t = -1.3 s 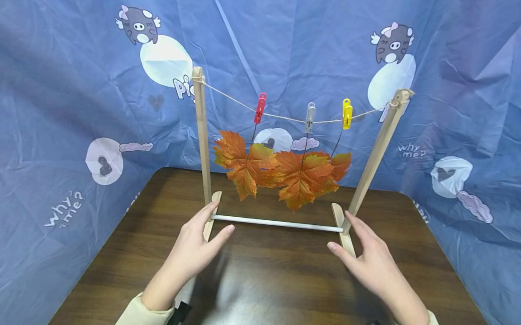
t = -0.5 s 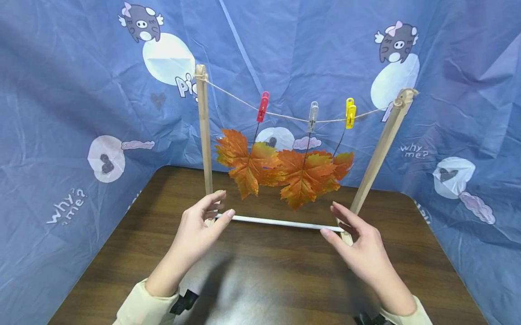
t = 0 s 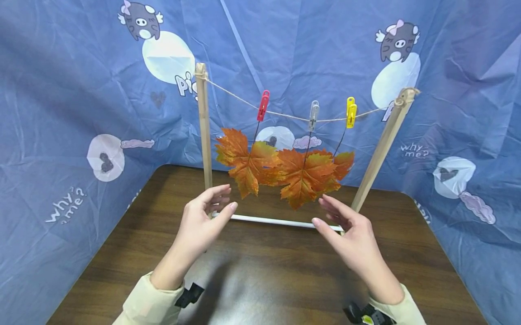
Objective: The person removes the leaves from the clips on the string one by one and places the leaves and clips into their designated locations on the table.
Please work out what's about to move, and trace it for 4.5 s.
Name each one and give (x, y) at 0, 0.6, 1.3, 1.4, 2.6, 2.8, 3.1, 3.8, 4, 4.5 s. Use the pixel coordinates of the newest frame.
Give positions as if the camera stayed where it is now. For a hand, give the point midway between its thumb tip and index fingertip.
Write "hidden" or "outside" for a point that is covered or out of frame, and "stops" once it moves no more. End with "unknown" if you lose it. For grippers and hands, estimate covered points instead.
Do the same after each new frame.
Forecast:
left hand: (234, 195) (235, 186) (237, 175) (239, 172) (245, 144) (246, 139) (247, 134) (252, 129) (254, 127) (257, 128)
right hand: (313, 206) (300, 193) (291, 177) (289, 172) (275, 126) (275, 117) (271, 108) (267, 93) (266, 93) (260, 98)

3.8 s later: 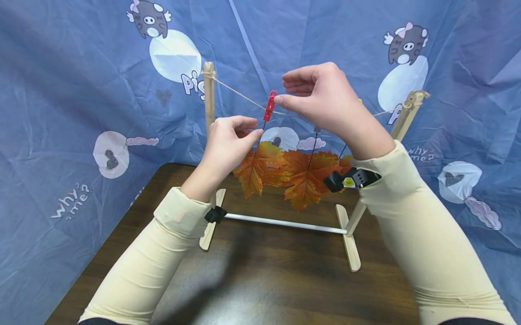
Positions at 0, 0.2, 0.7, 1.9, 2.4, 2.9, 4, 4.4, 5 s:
red clothespin: (270, 106) (270, 106) (269, 107) (268, 109) (270, 100) (274, 94) (286, 88) (295, 90) (311, 94)
orange maple leaf: (257, 166) (257, 166) (257, 166) (257, 169) (258, 168) (257, 173) (250, 190) (248, 194) (245, 202)
left hand: (258, 129) (260, 127) (263, 129) (264, 130) (264, 130) (262, 136) (257, 154) (256, 159) (254, 165)
right hand: (275, 93) (273, 93) (268, 98) (265, 107) (266, 98) (272, 91) (285, 87) (292, 92) (307, 95)

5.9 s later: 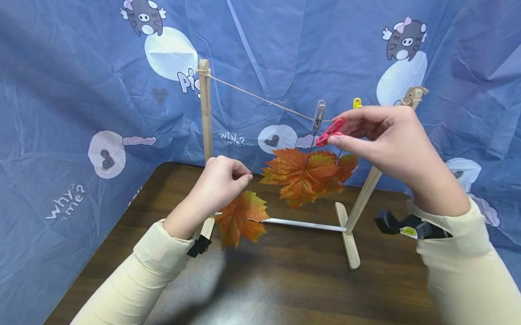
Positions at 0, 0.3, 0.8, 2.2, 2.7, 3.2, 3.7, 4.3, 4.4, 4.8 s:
red clothespin: (329, 134) (332, 149) (329, 172) (319, 219) (317, 227) (315, 234) (315, 238) (313, 242) stops
orange maple leaf: (239, 217) (241, 222) (239, 229) (237, 262) (238, 266) (236, 276) (237, 284) (240, 289) stops
left hand: (249, 178) (250, 183) (250, 191) (251, 218) (251, 221) (251, 231) (250, 239) (254, 244) stops
right hand: (325, 136) (326, 152) (325, 173) (315, 216) (315, 224) (315, 231) (313, 237) (311, 240) stops

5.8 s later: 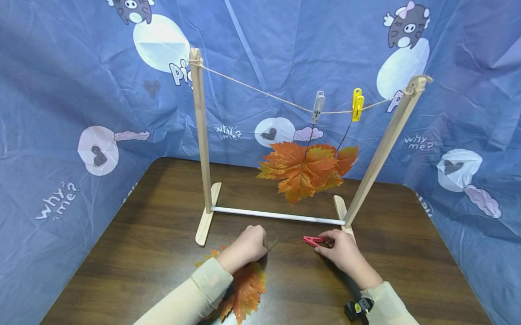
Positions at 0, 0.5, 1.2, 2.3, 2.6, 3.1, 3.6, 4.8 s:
left hand: (259, 247) (261, 247) (268, 237) (265, 217) (266, 212) (266, 204) (270, 196) (280, 161)
right hand: (313, 240) (313, 240) (314, 235) (314, 223) (316, 220) (320, 214) (321, 204) (328, 162)

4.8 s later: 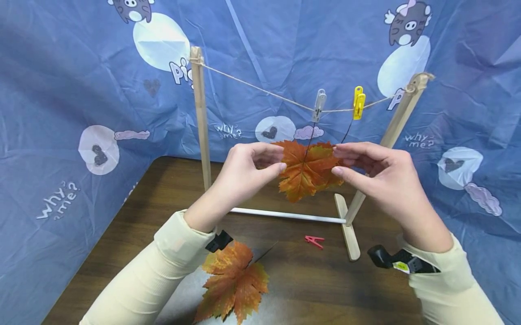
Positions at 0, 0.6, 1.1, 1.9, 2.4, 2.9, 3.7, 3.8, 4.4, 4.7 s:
gray clothespin: (319, 105) (319, 105) (319, 105) (319, 105) (319, 105) (317, 107) (319, 106) (318, 103) (325, 90) (329, 84)
orange maple leaf: (302, 167) (302, 167) (302, 167) (302, 167) (302, 167) (302, 168) (298, 172) (297, 173) (290, 178) (284, 183)
left hand: (281, 160) (285, 147) (288, 137) (299, 129) (308, 134) (310, 137) (308, 138) (307, 139) (300, 147) (294, 150)
right hand: (329, 161) (334, 132) (331, 106) (323, 86) (314, 93) (312, 98) (314, 98) (315, 95) (324, 81) (330, 76)

